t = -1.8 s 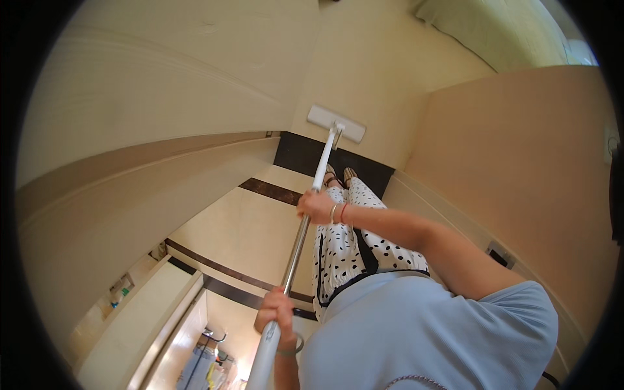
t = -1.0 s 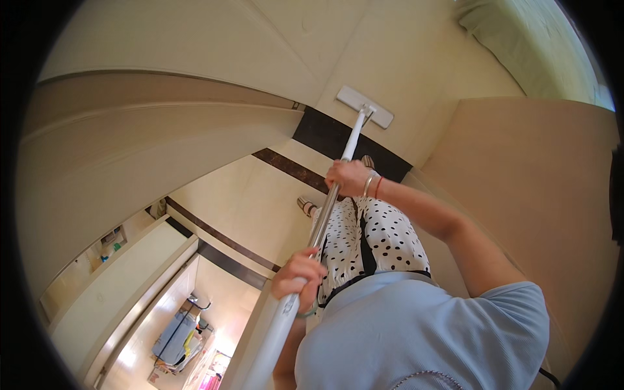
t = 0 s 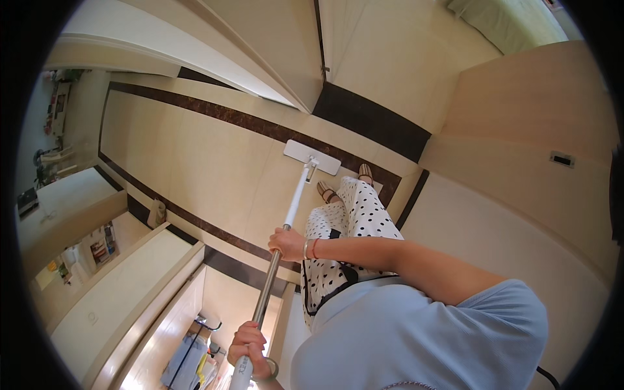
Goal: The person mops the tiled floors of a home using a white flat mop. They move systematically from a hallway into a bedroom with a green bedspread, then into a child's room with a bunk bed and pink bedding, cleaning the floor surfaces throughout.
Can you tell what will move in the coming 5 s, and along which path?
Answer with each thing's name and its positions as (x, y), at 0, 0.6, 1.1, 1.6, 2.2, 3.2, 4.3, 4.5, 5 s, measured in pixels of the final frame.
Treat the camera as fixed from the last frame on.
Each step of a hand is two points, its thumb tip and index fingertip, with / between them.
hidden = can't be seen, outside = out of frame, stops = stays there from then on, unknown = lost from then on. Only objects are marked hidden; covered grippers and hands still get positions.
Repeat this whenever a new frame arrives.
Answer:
white flat mop: (274, 266) (321, 216) (357, 167) (339, 194) (242, 197) (380, 199) (289, 188) (336, 186) (370, 192)
left hand: (252, 340)/(254, 348) (284, 285)/(281, 290) (344, 209)/(335, 218) (307, 238)/(297, 245) (206, 272)/(194, 279) (370, 235)/(361, 234) (258, 268)/(239, 258) (308, 224)/(295, 223) (354, 225)/(346, 223)
right hand: (277, 254)/(277, 253) (332, 199)/(330, 197) (363, 151)/(361, 149) (343, 179)/(345, 180) (240, 182)/(248, 185) (382, 186)/(384, 188) (288, 180)/(289, 179) (339, 179)/(339, 177) (370, 180)/(371, 184)

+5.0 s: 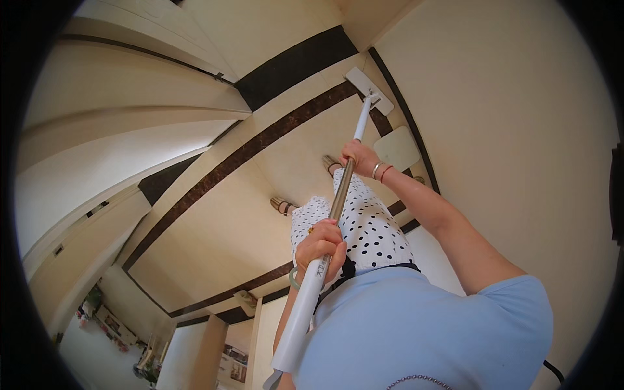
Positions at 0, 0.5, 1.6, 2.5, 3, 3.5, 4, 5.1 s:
white flat mop: (344, 183) (280, 232) (287, 232) (286, 269) (347, 268) (283, 247) (217, 267) (363, 255)
left hand: (345, 243)/(336, 253) (255, 308)/(248, 314) (265, 290)/(260, 297) (262, 327)/(253, 329) (338, 304)/(333, 305) (257, 307)/(249, 311) (199, 340)/(189, 338) (348, 296)/(340, 299)
right hand: (342, 161)/(346, 162) (283, 210)/(286, 211) (295, 202)/(296, 201) (290, 244)/(292, 245) (352, 243)/(353, 246) (286, 219)/(287, 223) (215, 242)/(218, 241) (366, 227)/(366, 230)

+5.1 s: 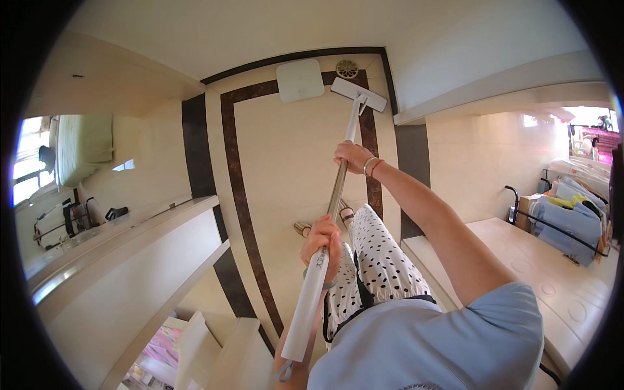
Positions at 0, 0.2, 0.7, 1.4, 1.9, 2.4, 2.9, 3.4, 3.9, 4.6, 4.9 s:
white flat mop: (339, 180) (340, 162) (343, 160) (297, 279) (301, 284) (348, 224) (355, 149) (333, 156) (326, 220) (286, 318) (279, 299)
left hand: (335, 230)/(329, 243) (337, 202)/(331, 215) (339, 195)/(336, 208) (287, 351)/(286, 360) (314, 356)/(298, 363) (372, 290)/(359, 303) (384, 211)/(379, 221) (354, 207)/(345, 223) (330, 278)/(321, 292) (290, 376)/(288, 383) (286, 357)/(278, 363)
right hand: (337, 160)/(342, 161) (337, 142)/(343, 144) (341, 144)/(343, 145) (293, 264)/(295, 264) (303, 258)/(301, 259) (333, 188)/(339, 192) (336, 127)/(339, 128) (323, 137)/(326, 137) (325, 195)/(328, 196) (287, 298)/(289, 297) (284, 281)/(288, 280)

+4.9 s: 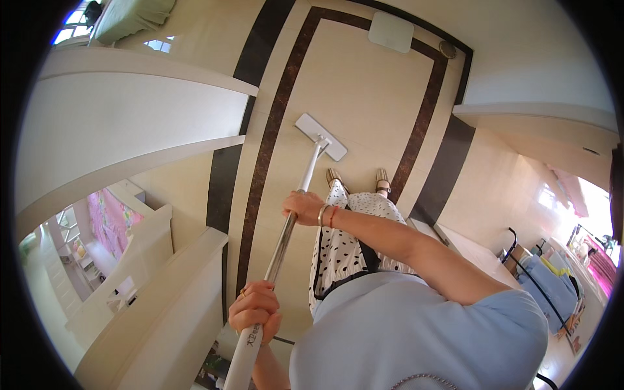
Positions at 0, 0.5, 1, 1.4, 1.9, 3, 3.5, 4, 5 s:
white flat mop: (287, 232) (392, 184) (409, 187) (389, 203) (290, 223) (296, 273) (359, 185) (319, 208) (275, 260)
left hand: (285, 312)/(269, 318) (393, 230)/(379, 241) (400, 215)/(388, 222) (382, 238)/(368, 244) (275, 294)/(261, 307) (306, 337)/(295, 344) (361, 233)/(349, 242) (311, 265)/(304, 276) (257, 335)/(252, 337)
right hand: (289, 215)/(294, 215) (388, 172)/(388, 171) (412, 168)/(417, 170) (384, 189)/(391, 192) (294, 198)/(299, 199) (297, 243)/(303, 241) (354, 155)/(360, 154) (321, 178)/(327, 180) (285, 242)/(290, 239)

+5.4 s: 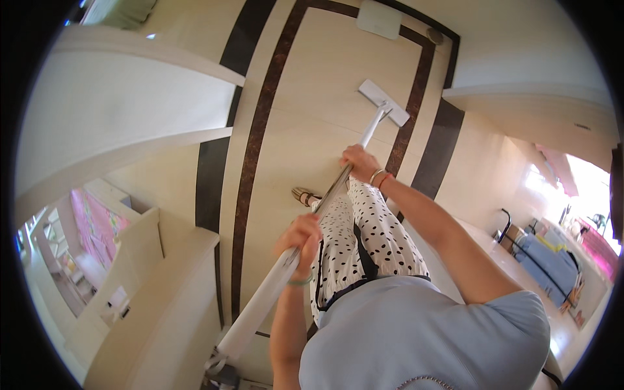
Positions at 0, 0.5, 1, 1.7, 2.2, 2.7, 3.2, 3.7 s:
white flat mop: (335, 187) (434, 172) (401, 199) (343, 202) (454, 163) (494, 188) (481, 207) (402, 230)
left hand: (318, 234)/(311, 245) (453, 210)/(446, 216) (424, 251)/(419, 263) (361, 292)/(346, 303) (479, 191)/(472, 198) (512, 216)/(513, 218) (501, 238)/(502, 242) (416, 278)/(413, 284)
right hand: (343, 162)/(348, 163) (420, 156)/(425, 159) (377, 188)/(381, 188) (326, 197)/(323, 196) (429, 154)/(430, 153) (474, 171)/(475, 174) (460, 189)/(462, 191) (379, 207)/(382, 210)

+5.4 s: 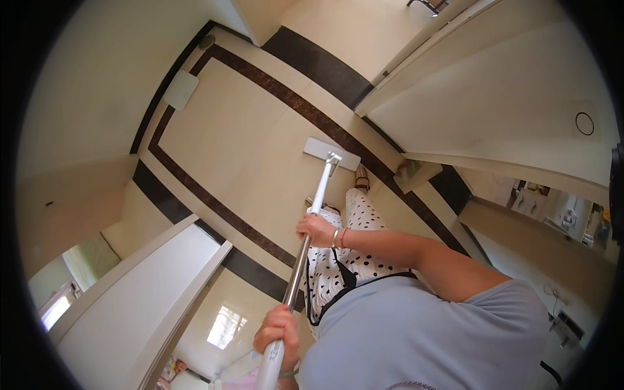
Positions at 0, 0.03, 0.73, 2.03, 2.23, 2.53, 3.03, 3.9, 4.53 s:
white flat mop: (301, 257) (297, 263) (314, 267) (273, 319) (283, 287) (311, 235) (259, 281) (206, 232) (149, 220)
left hand: (295, 322)/(289, 334) (291, 331)/(285, 342) (326, 337)/(313, 343) outside (300, 386)/outside (324, 321)/(310, 334) (261, 377)/(250, 389) (207, 321)/(202, 339) (120, 314)/(115, 335)
right hand: (304, 237)/(304, 236) (299, 245)/(299, 244) (316, 241)/(316, 241) (276, 279)/(278, 278) (282, 238)/(288, 237) (305, 201)/(310, 196) (267, 231)/(267, 233) (216, 192)/(216, 190) (183, 181)/(183, 179)

